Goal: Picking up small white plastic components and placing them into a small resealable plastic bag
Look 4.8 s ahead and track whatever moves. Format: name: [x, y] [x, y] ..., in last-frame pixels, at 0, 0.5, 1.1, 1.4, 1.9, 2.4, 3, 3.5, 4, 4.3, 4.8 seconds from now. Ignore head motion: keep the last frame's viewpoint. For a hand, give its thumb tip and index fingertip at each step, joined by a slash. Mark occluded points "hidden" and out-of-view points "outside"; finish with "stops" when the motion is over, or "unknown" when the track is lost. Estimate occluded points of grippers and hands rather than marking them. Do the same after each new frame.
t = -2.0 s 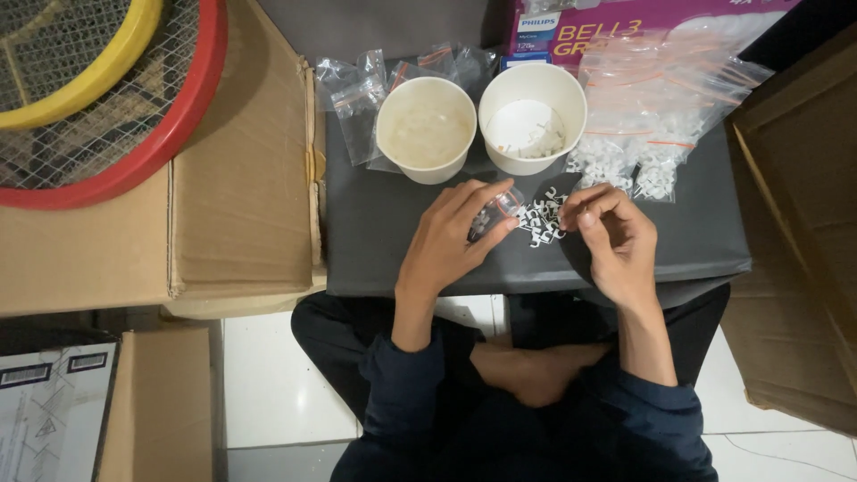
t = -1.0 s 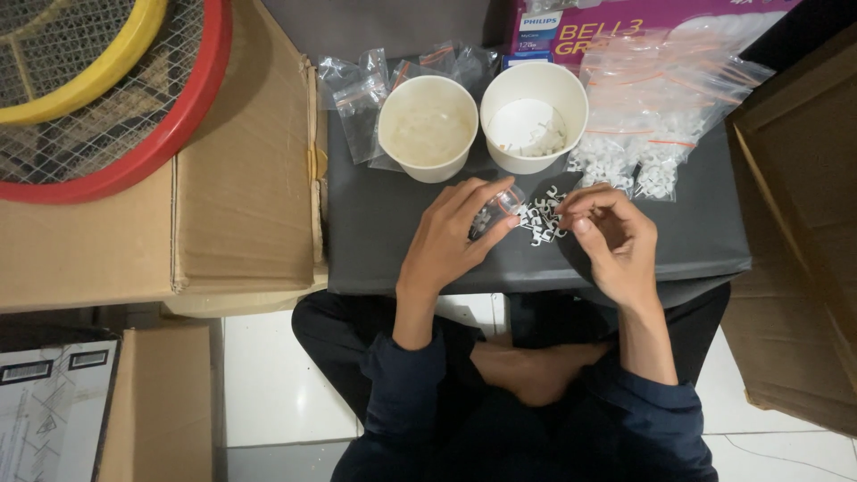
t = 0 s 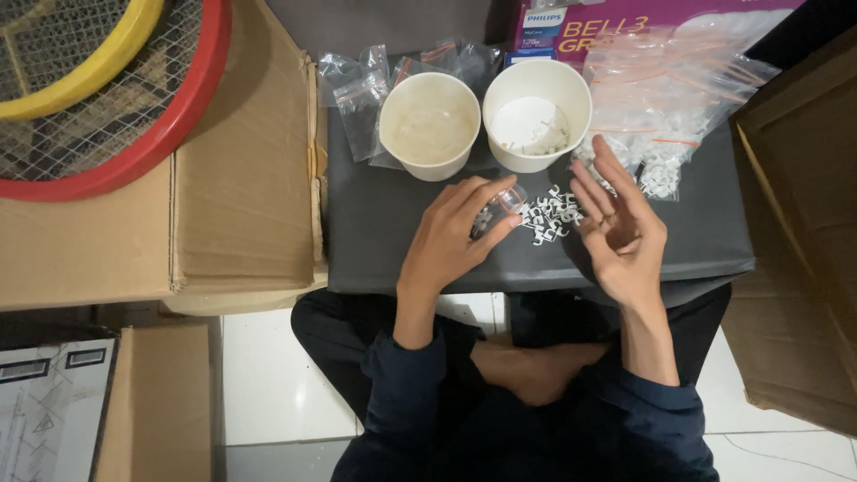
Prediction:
small clear zip bag with red seal: [499, 209] [499, 208] [499, 209] [500, 208] [498, 207] [497, 209] [500, 211] [508, 212] [503, 215] [505, 216] [513, 225]
small white cable clip: hidden hidden hidden hidden hidden hidden [547, 198] [555, 207] [559, 204] [562, 202] [550, 217]
left hand: [520, 220]/[519, 179] [520, 220]/[518, 178] [520, 221]/[518, 178] [520, 221]/[516, 179] [521, 222]/[515, 176] [521, 223]/[515, 175] [520, 228]/[518, 179] [524, 231]/[525, 185] [522, 229]/[522, 184] [525, 232]/[524, 186] [529, 239]/[536, 197]
right hand: [581, 218]/[594, 157] [582, 214]/[586, 163] [582, 212]/[585, 170] [578, 219]/[574, 224] [576, 214]/[573, 217] [555, 220]/[547, 188] [540, 203]/[542, 191] [552, 208]/[549, 198] [550, 206]/[552, 197] [555, 206]/[558, 195] [541, 226]/[550, 213]

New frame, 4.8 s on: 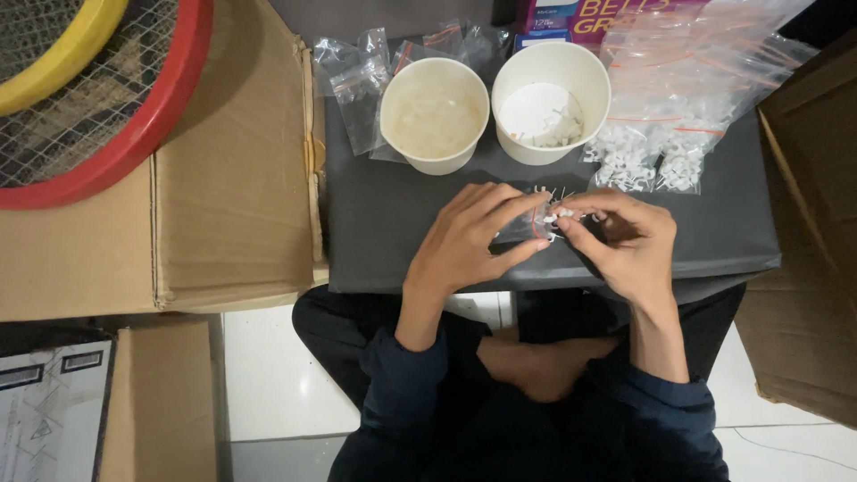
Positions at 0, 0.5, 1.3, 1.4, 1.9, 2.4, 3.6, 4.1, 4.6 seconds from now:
small clear zip bag with red seal: [525, 222] [523, 223] [521, 214] [520, 214] [523, 220] [515, 214] [514, 212] [519, 219] [508, 197]
small white cable clip: hidden hidden hidden hidden hidden hidden [555, 205] [539, 219] hidden
left hand: [542, 238]/[551, 194] [540, 239]/[544, 193] [533, 235]/[540, 188] [532, 233]/[540, 188] [537, 240]/[544, 191] [536, 234]/[535, 183] [538, 234]/[536, 175] [536, 236]/[544, 184] [535, 217]/[522, 155]
right hand: [554, 223]/[564, 209] [561, 217]/[563, 205] [562, 212]/[576, 204] [558, 214]/[572, 207] [554, 220]/[561, 216] [567, 199]/[566, 180] [557, 206]/[558, 204] [542, 219]/[541, 216] [592, 204]/[605, 172]

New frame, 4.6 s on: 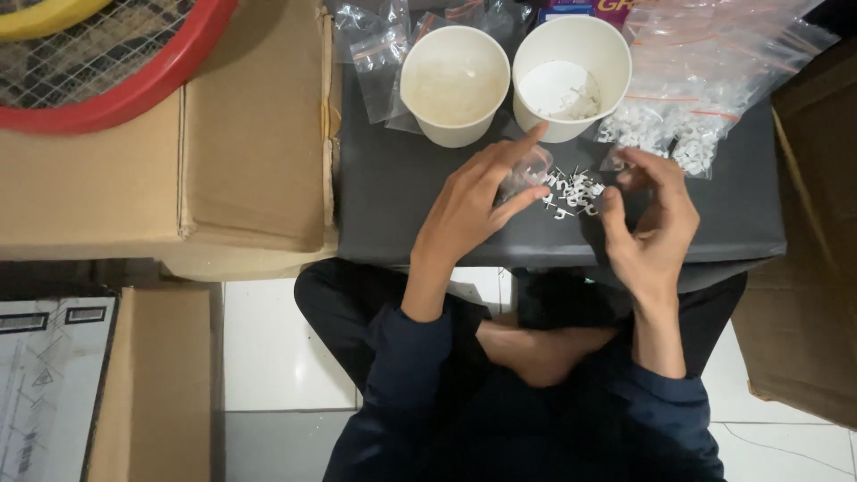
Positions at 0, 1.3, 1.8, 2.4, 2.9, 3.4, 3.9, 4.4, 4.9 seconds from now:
small clear zip bag with red seal: [526, 171] [529, 197] [526, 191] [547, 167] [543, 185] [544, 187] [546, 189] [541, 190] [545, 184]
left hand: [552, 193]/[544, 127] [550, 210]/[557, 165] [551, 206]/[556, 154] [570, 189]/[578, 132] [563, 204]/[571, 154] [567, 207]/[571, 158] [565, 209]/[570, 161] [563, 211]/[566, 163] [563, 207]/[568, 155]
right hand: [610, 181]/[625, 150] [561, 183]/[569, 176] [606, 181]/[586, 168] [585, 191]/[572, 174] [583, 179]/[579, 174] [590, 176]/[581, 172] [583, 182]/[571, 175] [591, 180]/[582, 175] [587, 180]/[585, 182]

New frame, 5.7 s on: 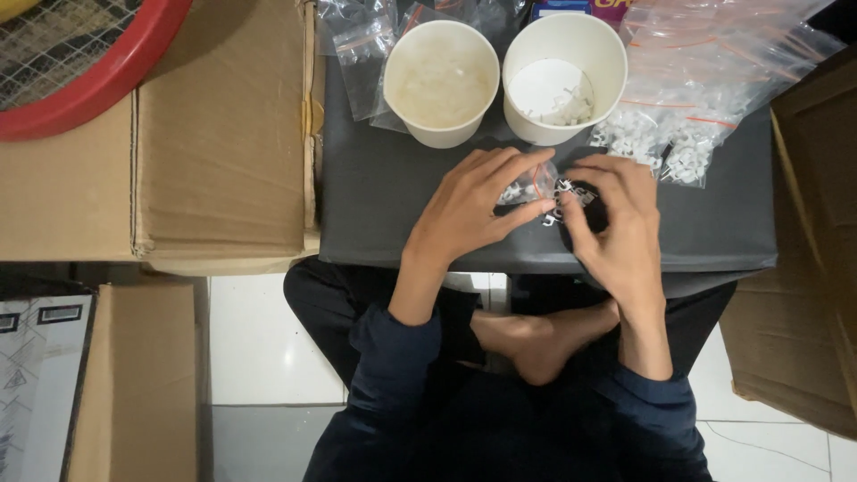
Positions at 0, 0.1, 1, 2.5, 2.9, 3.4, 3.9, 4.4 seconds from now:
small white cable clip: hidden hidden hidden [571, 203] [601, 202] [597, 180] [568, 190] [558, 194]
left hand: [549, 209]/[553, 153] [548, 210]/[552, 155] [545, 204]/[549, 152] [550, 218]/[561, 172] [548, 216]/[559, 168] [545, 210]/[552, 160] [549, 211]/[555, 164] [551, 212]/[557, 176]
right hand: [561, 194]/[568, 180] [545, 203]/[549, 172] [538, 213]/[543, 200] [571, 200]/[574, 203] [602, 196]/[596, 193] [585, 190]/[599, 170] [564, 191]/[575, 180] [562, 197]/[567, 193]

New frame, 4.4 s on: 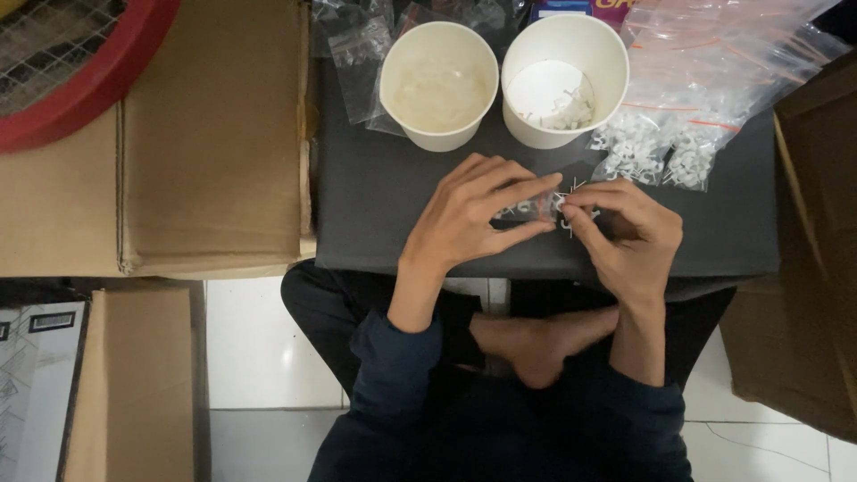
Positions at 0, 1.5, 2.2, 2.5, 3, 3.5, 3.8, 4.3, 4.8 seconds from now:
small clear zip bag with red seal: [529, 206] [521, 181] [525, 188] [532, 200] [534, 205] [520, 181] [522, 182] [538, 196] [534, 195]
small white cable clip: hidden hidden hidden hidden hidden [544, 208] [547, 208] [574, 193] hidden
left hand: [552, 219]/[558, 183] [551, 197]/[542, 149] [550, 204]/[552, 153] [557, 219]/[564, 170] [560, 221]/[567, 177] [550, 194]/[547, 148] [549, 196]/[550, 148] [558, 219]/[562, 165] [557, 214]/[561, 156]
right hand: [564, 203]/[569, 199] [559, 201]/[552, 188] [569, 192]/[566, 177] [579, 191]/[589, 185] [581, 194]/[583, 181] [533, 211]/[535, 199] [534, 208]/[539, 206] [571, 193]/[578, 183] [617, 194]/[609, 175]

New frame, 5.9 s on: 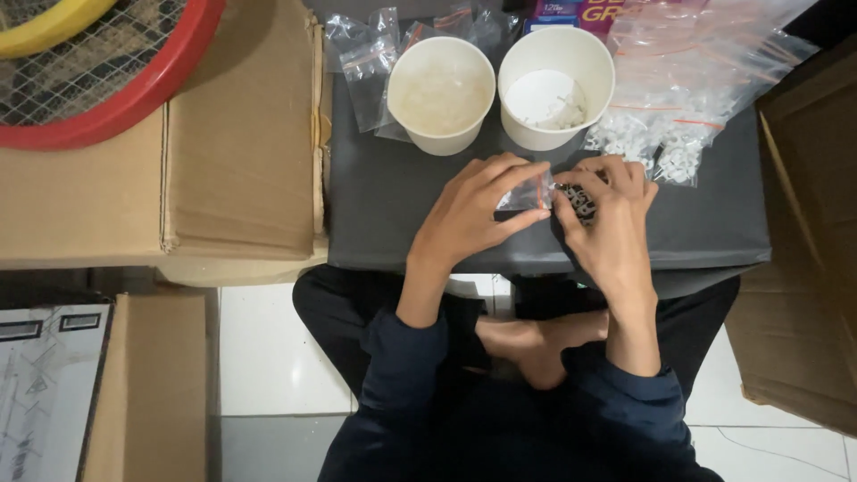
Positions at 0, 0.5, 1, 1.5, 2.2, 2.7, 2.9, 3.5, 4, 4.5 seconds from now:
right hand: [555, 193]/[555, 183] [562, 188]/[558, 181] [559, 198]/[559, 193] [579, 195]/[569, 172] [561, 196]/[561, 181] [595, 184]/[576, 175] [616, 185]/[590, 163] [618, 205]/[593, 184] [613, 241]/[604, 197] [573, 228]/[543, 185]

